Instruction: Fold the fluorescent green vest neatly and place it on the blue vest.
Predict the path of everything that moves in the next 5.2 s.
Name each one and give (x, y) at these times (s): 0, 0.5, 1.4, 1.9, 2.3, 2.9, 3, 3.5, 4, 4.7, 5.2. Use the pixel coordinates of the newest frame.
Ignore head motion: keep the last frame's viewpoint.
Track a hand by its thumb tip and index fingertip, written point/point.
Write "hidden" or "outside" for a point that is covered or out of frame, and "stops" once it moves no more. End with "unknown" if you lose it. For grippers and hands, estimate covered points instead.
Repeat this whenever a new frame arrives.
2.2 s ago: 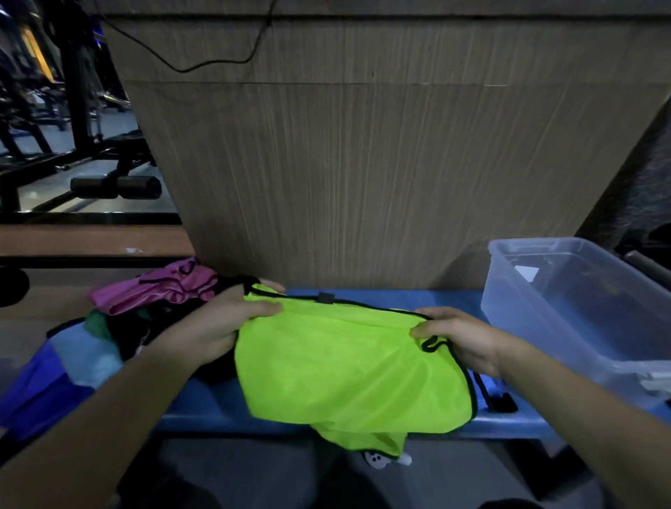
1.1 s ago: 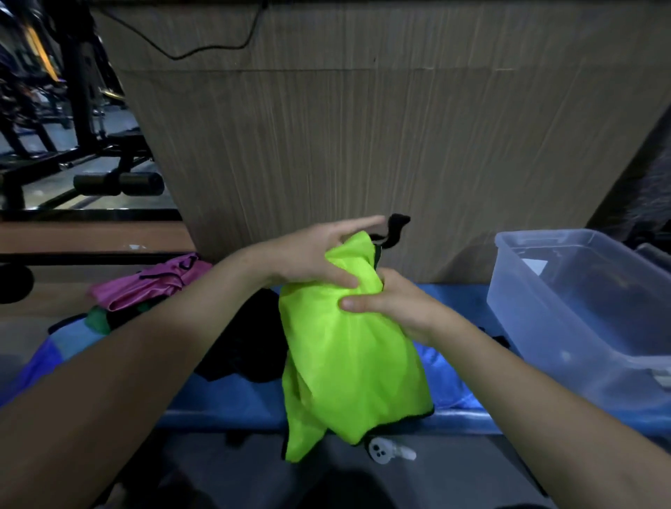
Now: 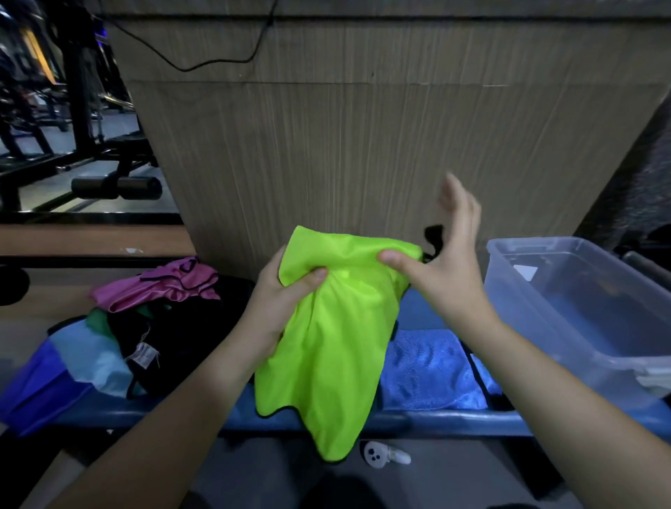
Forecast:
fluorescent green vest: (333, 331) (362, 347) (376, 351) (388, 337) (366, 305) (387, 358) (389, 359) (395, 356) (412, 358) (350, 356) (346, 347)
left hand: (330, 274)/(319, 247) (346, 366)/(346, 328) (324, 350)/(330, 352) (368, 352)/(379, 353) (327, 319)/(335, 322) (331, 327)/(336, 333) (331, 327)/(329, 333) (383, 382)/(389, 345) (417, 381)/(415, 337) (342, 345)/(344, 322) (342, 345)/(340, 316)
right hand: (374, 252)/(429, 181) (346, 247)/(336, 250) (437, 313)/(429, 309) (408, 281)/(397, 269) (415, 272)/(402, 262) (454, 344)/(447, 341) (458, 349)/(455, 347) (456, 361)/(457, 335) (462, 355)/(472, 339) (348, 316)/(357, 298) (355, 324)/(356, 310)

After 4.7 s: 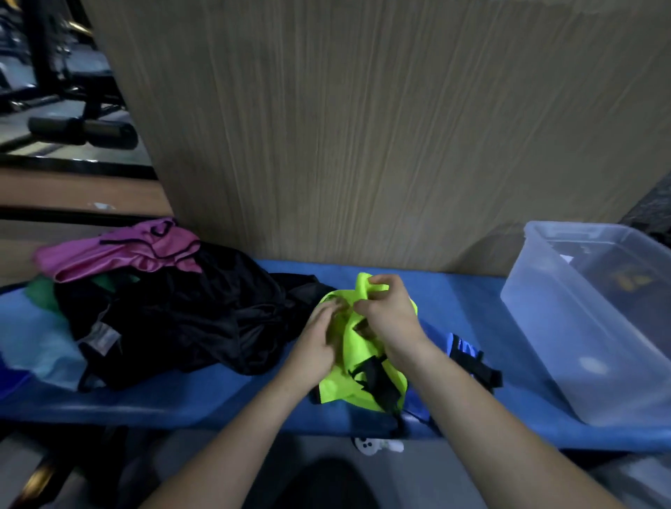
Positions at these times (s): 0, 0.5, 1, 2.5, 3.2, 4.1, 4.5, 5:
fluorescent green vest: (356, 352) (356, 342) (356, 355) (408, 346) (407, 355) (433, 339) (452, 346) (473, 345)
shiny blue vest with black straps: (461, 359) (461, 359) (461, 359) (461, 359) (417, 412) (422, 381) (407, 316) (395, 314)
left hand: (345, 336)/(349, 309) (349, 340)/(346, 303) (358, 396)/(350, 318) (354, 350)/(377, 352) (404, 367)/(400, 336) (431, 341)/(417, 308) (463, 366)/(435, 327) (371, 322)/(357, 294)
right hand: (357, 305)/(368, 283) (366, 315)/(365, 297) (366, 333)/(365, 297) (431, 359)/(437, 350) (431, 371)/(449, 339) (465, 337)/(474, 308) (473, 356)/(462, 322) (379, 341)/(381, 319)

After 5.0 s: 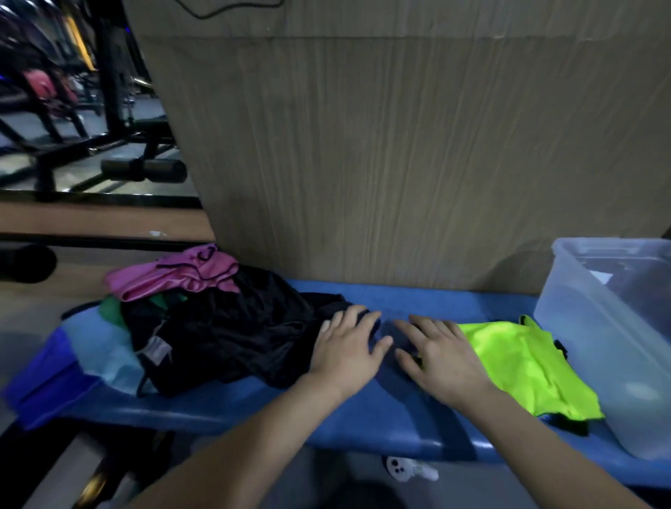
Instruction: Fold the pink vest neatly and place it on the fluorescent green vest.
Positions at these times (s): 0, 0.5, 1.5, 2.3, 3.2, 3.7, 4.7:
pink vest with black trim: (174, 273) (174, 273) (180, 271) (285, 277) (388, 174) (439, 237) (359, 264)
left hand: (390, 338)/(378, 311) (218, 308)/(215, 285) (143, 275)/(148, 270) (257, 170)/(230, 159) outside outside outside
right hand: (399, 358)/(403, 336) (243, 322)/(249, 291) (188, 257)/(186, 251) (271, 77)/(250, 61) outside unknown

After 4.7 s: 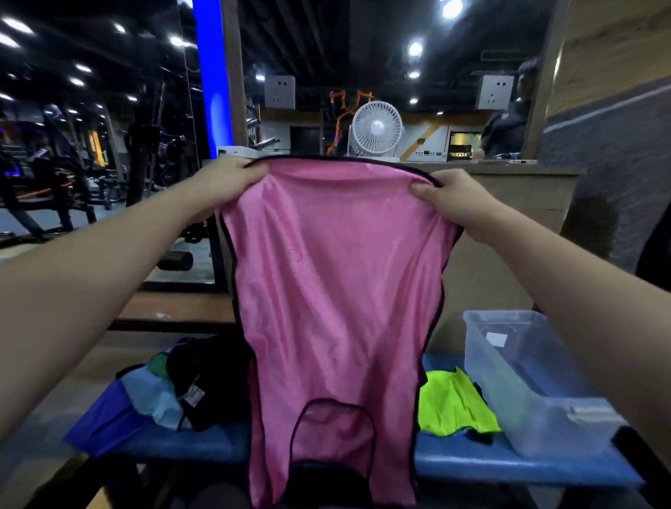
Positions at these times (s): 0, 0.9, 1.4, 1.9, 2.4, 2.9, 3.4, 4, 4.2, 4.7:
pink vest with black trim: (335, 320) (325, 299) (331, 267) (329, 346) (351, 360) (346, 367) (316, 332) (322, 298) (319, 298) (303, 319)
left hand: (268, 168)/(271, 183) (324, 130)/(341, 113) (307, 107)/(322, 82) (306, 220)/(318, 221) (348, 266)/(344, 268) (375, 268)/(344, 271) (324, 203)/(326, 207) (305, 168)/(313, 169) (303, 166)/(311, 168) (289, 171)/(300, 167)
right hand: (411, 187)/(417, 202) (335, 342)/(350, 337) (355, 354)/(354, 344) (375, 280)/(358, 277) (369, 256)/(349, 254) (355, 257)/(355, 247) (343, 321)/(353, 335) (326, 301)/(346, 289) (333, 294)/(358, 281) (320, 318)/(320, 306)

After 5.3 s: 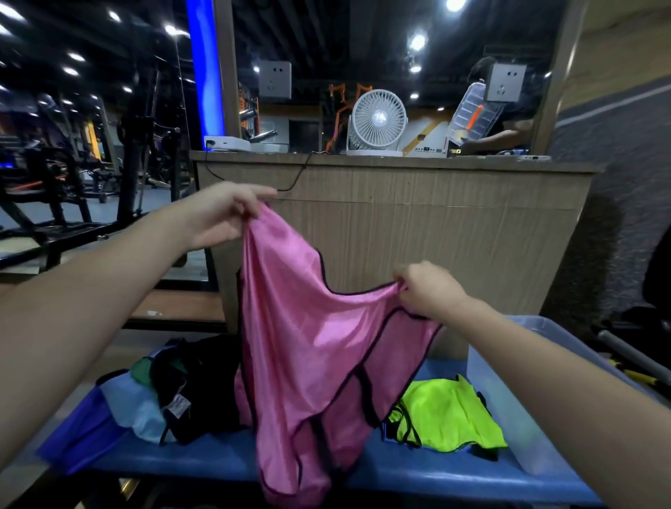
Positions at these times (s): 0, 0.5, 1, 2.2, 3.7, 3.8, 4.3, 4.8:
pink vest with black trim: (320, 357) (318, 371) (337, 385) (333, 377) (342, 378) (333, 377) (350, 363) (367, 369)
left hand: (259, 218)/(283, 198) (251, 307)/(270, 291) (272, 340)/(263, 322) (283, 258)/(265, 266) (245, 239)/(257, 234) (248, 231)/(263, 229) (339, 224)/(361, 211) (391, 123)/(403, 172)
right hand: (404, 290)/(403, 286) (424, 239)/(414, 227) (401, 253)/(404, 256) (414, 238)/(400, 234) (450, 241)/(434, 244) (451, 237)/(433, 236) (382, 220)/(369, 209) (357, 180)/(361, 161)

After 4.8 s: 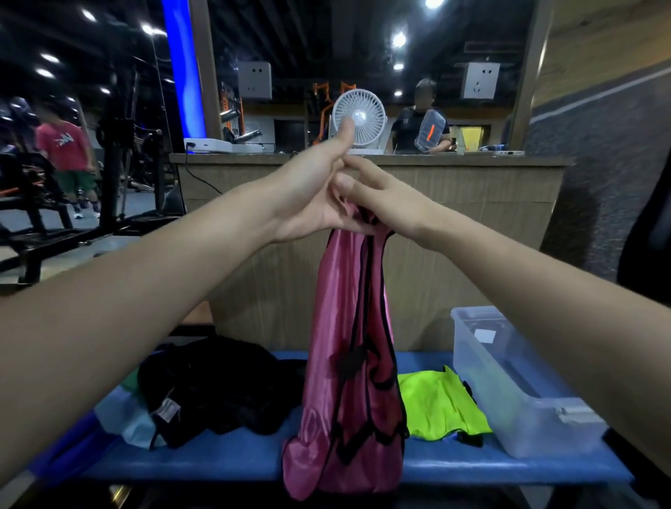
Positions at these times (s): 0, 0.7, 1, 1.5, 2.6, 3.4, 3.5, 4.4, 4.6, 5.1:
pink vest with black trim: (348, 362) (365, 319) (309, 301) (313, 305) (330, 355) (343, 291) (341, 282) (351, 343) (339, 338) (330, 373)
left hand: (360, 124)/(377, 170) (336, 264)/(336, 258) (314, 189)/(311, 177) (303, 223)/(306, 211) (321, 281)/(349, 275) (288, 193)/(300, 147) (283, 198)/(296, 153) (317, 283)/(325, 257) (300, 279)/(305, 244) (326, 312)/(341, 262)
right hand: (332, 179)/(336, 160) (409, 159)/(383, 131) (442, 157)/(411, 138) (407, 201)/(389, 194) (411, 203)/(399, 199) (398, 229)/(350, 259) (415, 225)/(353, 259) (354, 284)/(345, 261) (362, 285)/(356, 265) (337, 300)/(336, 267)

